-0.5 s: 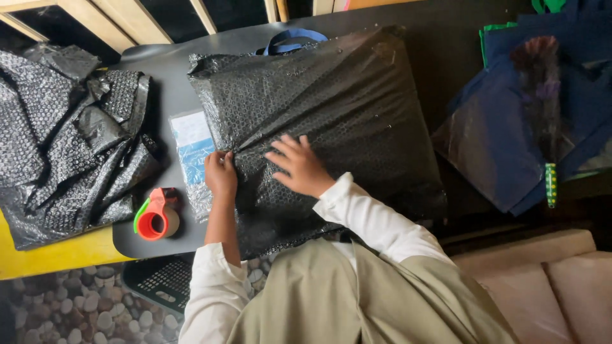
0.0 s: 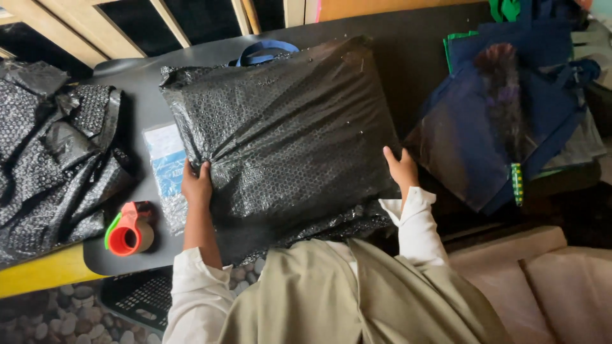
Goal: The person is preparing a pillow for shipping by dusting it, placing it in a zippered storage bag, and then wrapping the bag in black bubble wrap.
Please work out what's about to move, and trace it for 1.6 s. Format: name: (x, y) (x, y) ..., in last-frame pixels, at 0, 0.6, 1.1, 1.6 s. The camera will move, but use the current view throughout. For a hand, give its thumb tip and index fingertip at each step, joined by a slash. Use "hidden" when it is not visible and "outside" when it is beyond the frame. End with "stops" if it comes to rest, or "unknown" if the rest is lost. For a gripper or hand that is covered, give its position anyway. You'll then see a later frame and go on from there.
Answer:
pillow wrapped in black bubble wrap: (285, 139) (304, 125) (306, 131) (309, 132)
left hand: (206, 163)/(186, 159) (244, 154)/(222, 144) (242, 187)/(236, 186) (246, 191)/(225, 166)
right hand: (382, 145)/(400, 146) (371, 145)/(389, 119) (349, 168)/(361, 127) (269, 218)/(248, 190)

